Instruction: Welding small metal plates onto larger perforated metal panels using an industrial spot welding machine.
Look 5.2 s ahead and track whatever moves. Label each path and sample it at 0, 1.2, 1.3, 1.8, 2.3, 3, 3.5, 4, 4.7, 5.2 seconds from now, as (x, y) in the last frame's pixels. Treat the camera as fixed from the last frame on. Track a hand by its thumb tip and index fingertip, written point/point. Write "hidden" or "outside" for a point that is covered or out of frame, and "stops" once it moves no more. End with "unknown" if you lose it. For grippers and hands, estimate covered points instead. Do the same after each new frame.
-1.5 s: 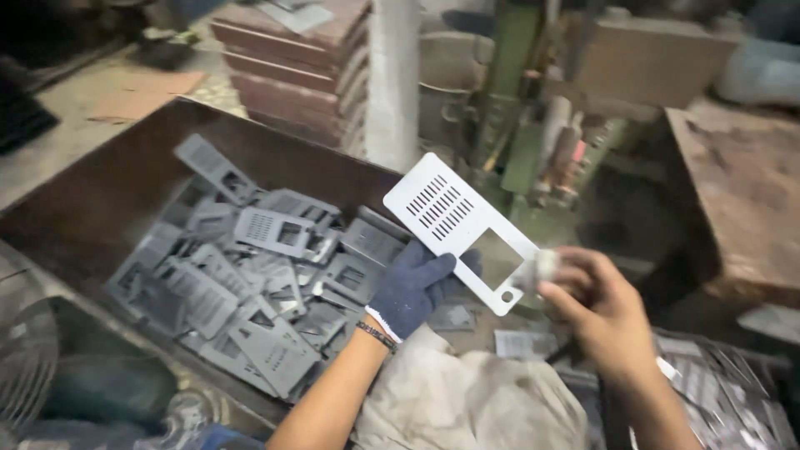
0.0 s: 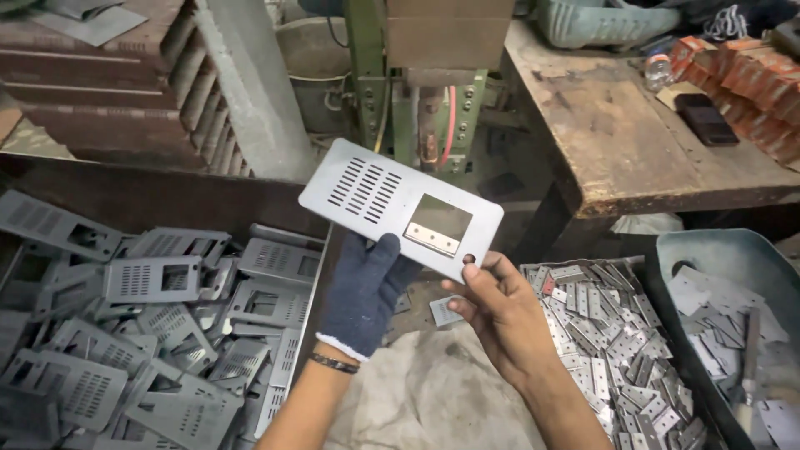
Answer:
perforated grey metal panel: (400, 209) (394, 198) (395, 195) (390, 188) (389, 153) (383, 140) (416, 110) (415, 120) (427, 110) (425, 118)
small three-hole metal hinge: (432, 240) (433, 226) (433, 223) (429, 216) (420, 178) (409, 163) (437, 131) (440, 133) (445, 126) (447, 133)
left hand: (386, 238)/(381, 210) (384, 234)/(392, 222) (383, 231)/(391, 219) (381, 226)/(385, 212) (371, 179)/(377, 166) (365, 163)/(369, 155) (399, 120)/(403, 121) (399, 121)/(401, 120) (384, 108)/(387, 108) (386, 106)/(390, 108)
right hand: (473, 266)/(466, 260) (485, 252)/(473, 249) (485, 250)/(473, 247) (483, 241)/(474, 237) (470, 194)/(469, 201) (454, 180)/(456, 185) (477, 142)/(483, 151) (474, 139)/(479, 147) (500, 116)/(486, 143) (493, 125)/(484, 147)

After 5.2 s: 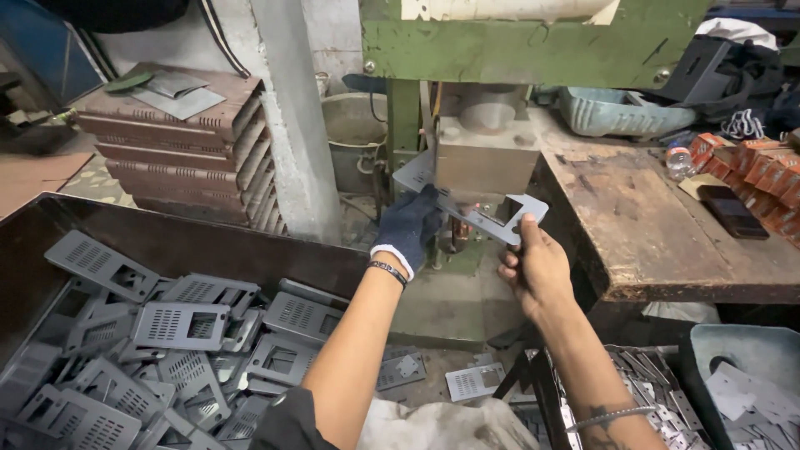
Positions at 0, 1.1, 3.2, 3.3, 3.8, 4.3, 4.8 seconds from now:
perforated grey metal panel: (465, 204) (445, 193) hidden hidden hidden (451, 374) (467, 313)
small three-hole metal hinge: (485, 219) (460, 207) hidden hidden hidden (421, 398) (444, 331)
left hand: (429, 191)/(432, 192) (405, 184)/(413, 189) unknown
right hand: (529, 215)/(520, 234) (506, 201)/(488, 230) unknown

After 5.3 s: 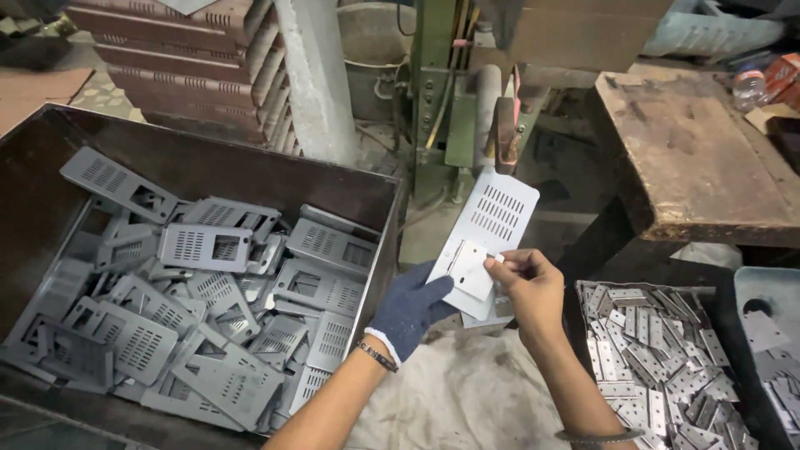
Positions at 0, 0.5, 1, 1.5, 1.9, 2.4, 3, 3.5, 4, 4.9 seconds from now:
perforated grey metal panel: (484, 241) (487, 241) (486, 241) (484, 238) (485, 237) (484, 237) (484, 240) (539, 235) (535, 132) (527, 143)
small three-hole metal hinge: (455, 259) (454, 258) (454, 256) (453, 255) (452, 253) (452, 254) (452, 256) (502, 247) (504, 132) hidden
small flat metal plate: (472, 270) (475, 271) (475, 270) (474, 268) (473, 266) (473, 267) (473, 269) (526, 263) (533, 141) (532, 147)
left hand: (447, 280)/(456, 264) (446, 282)/(454, 265) (445, 280)/(453, 264) (444, 278)/(452, 262) (444, 277)/(453, 262) (444, 278)/(452, 263) (444, 279)/(452, 264) (490, 268)/(498, 252) (502, 155)/(507, 146) (501, 166)/(504, 157)
right hand: (490, 265)/(501, 262) (502, 261)/(508, 250) (503, 260)/(510, 247) (502, 257)/(509, 244) (502, 257)/(509, 244) (502, 256)/(511, 244) (500, 259)/(510, 249) (558, 255)/(568, 244) (562, 128)/(562, 128) (576, 120)/(564, 125)

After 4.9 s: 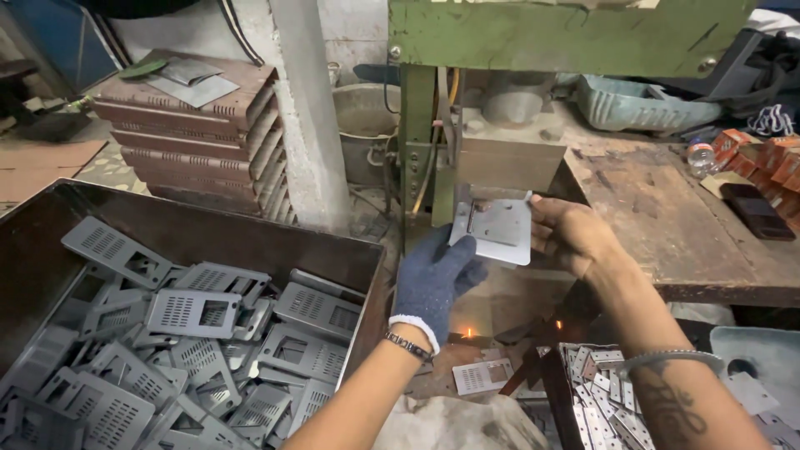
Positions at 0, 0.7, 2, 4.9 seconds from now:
left hand: (467, 242)/(470, 233) (467, 233)/(470, 221) (465, 222)/(467, 210) (306, 391)/(291, 391)

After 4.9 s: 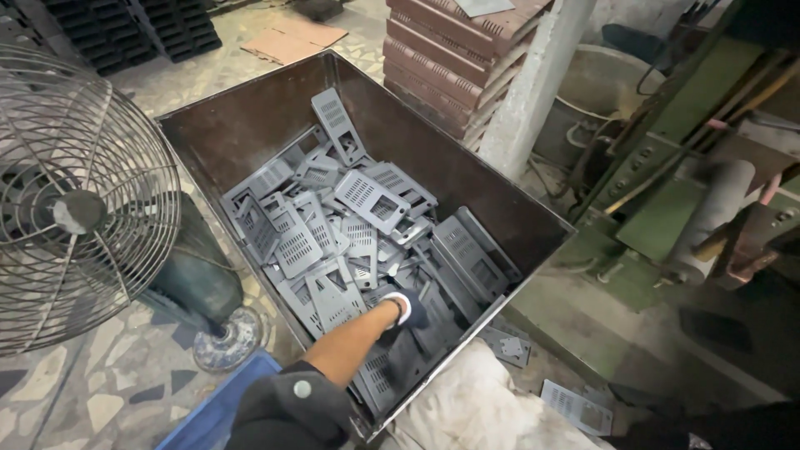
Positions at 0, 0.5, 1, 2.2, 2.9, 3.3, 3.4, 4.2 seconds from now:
perforated grey metal panel: hidden (401, 177) (503, 251) (651, 351) (666, 287) (684, 279) (683, 276) (703, 262)
small three-hole metal hinge: hidden hidden hidden (689, 323) (720, 331) (733, 322) (728, 320) (749, 310)
perforated grey metal panel: hidden (386, 202) (471, 288) stops
left hand: (425, 313)/(412, 305) (391, 193)/(388, 197) (511, 224)/(519, 218) (709, 360)/(665, 294) (678, 378)/(668, 362) (669, 308)/(676, 298) (666, 302)/(677, 294) (680, 289)/(687, 285)

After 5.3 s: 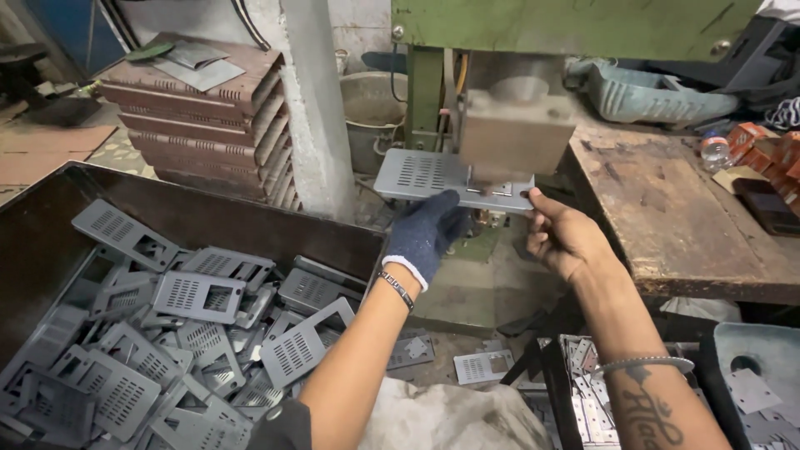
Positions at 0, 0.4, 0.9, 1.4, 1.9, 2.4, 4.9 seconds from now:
perforated grey metal panel: (455, 181) (456, 177) (468, 176) (473, 180) (451, 171) (443, 172) (506, 337)
small three-hole metal hinge: (490, 189) (495, 188) (504, 185) (507, 191) (484, 179) (475, 179) (476, 352)
left hand: (448, 196)/(448, 190) (414, 182)/(418, 179) (415, 180)/(417, 179) (422, 181)/(429, 179) (416, 178)/(418, 176) (406, 179)/(407, 173) (459, 365)/(468, 351)
right hand: (536, 192)/(534, 200) (543, 186)/(531, 197) (554, 192)/(548, 201) (563, 196)/(553, 202) (536, 190)/(532, 197) (523, 193)/(519, 199) (700, 340)/(703, 318)

